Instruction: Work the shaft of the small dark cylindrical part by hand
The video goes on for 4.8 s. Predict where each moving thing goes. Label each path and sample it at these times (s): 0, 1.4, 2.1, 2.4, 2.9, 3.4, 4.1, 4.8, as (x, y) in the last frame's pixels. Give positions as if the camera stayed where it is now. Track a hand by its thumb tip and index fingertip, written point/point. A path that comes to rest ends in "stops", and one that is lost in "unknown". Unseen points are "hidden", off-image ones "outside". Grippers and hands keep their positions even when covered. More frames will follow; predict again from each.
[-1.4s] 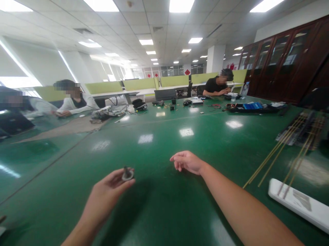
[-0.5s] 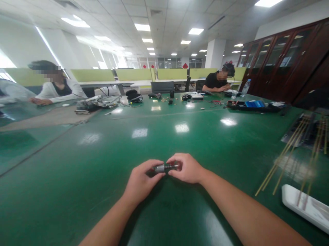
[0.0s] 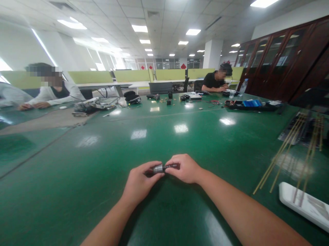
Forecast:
right hand: (166, 171)/(164, 169) (167, 171)/(166, 169) (168, 170)/(167, 168) (168, 170)/(167, 169) (170, 169)/(169, 169) (171, 167)/(171, 167) (172, 166)/(173, 166) (173, 165)/(174, 165)

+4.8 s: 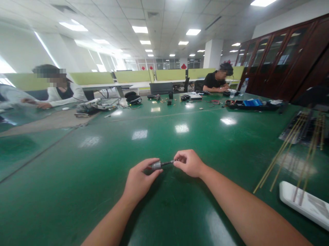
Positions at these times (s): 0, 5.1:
left hand: (161, 169)/(159, 161) (126, 171)/(121, 164)

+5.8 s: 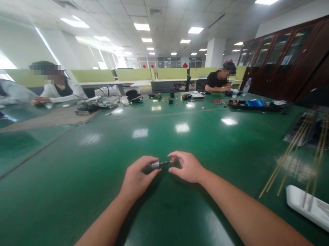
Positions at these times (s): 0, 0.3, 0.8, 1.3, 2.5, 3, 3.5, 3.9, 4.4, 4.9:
left hand: (159, 168)/(158, 161) (161, 171)/(162, 164) (163, 172)/(164, 165) (162, 172)/(163, 165) (160, 171)/(161, 163) (160, 170)/(161, 163) (159, 169)/(160, 161) stops
right hand: (169, 171)/(167, 158) (169, 172)/(166, 163) (167, 171)/(166, 169) (168, 170)/(166, 169) (169, 169)/(167, 168) (169, 168)/(168, 167) (170, 167)/(169, 166) (171, 166)/(170, 165) stops

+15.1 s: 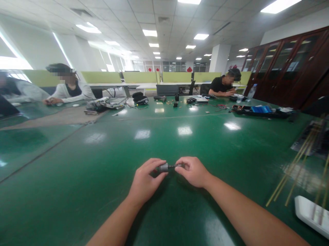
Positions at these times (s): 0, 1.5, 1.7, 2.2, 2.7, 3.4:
small metal cylindrical part with dark shaft: (166, 167) (165, 166) (165, 166) (165, 166) (165, 166) (158, 161)
left hand: (165, 171)/(167, 163) (164, 171)/(166, 163) (164, 171)/(166, 162) (164, 170)/(166, 162) (164, 170)/(165, 162) (161, 164)/(157, 158)
right hand: (176, 169)/(176, 169) (178, 168)/(178, 168) (178, 168)/(178, 168) (179, 167)/(178, 167) (180, 167)/(179, 167) (187, 155)/(188, 166)

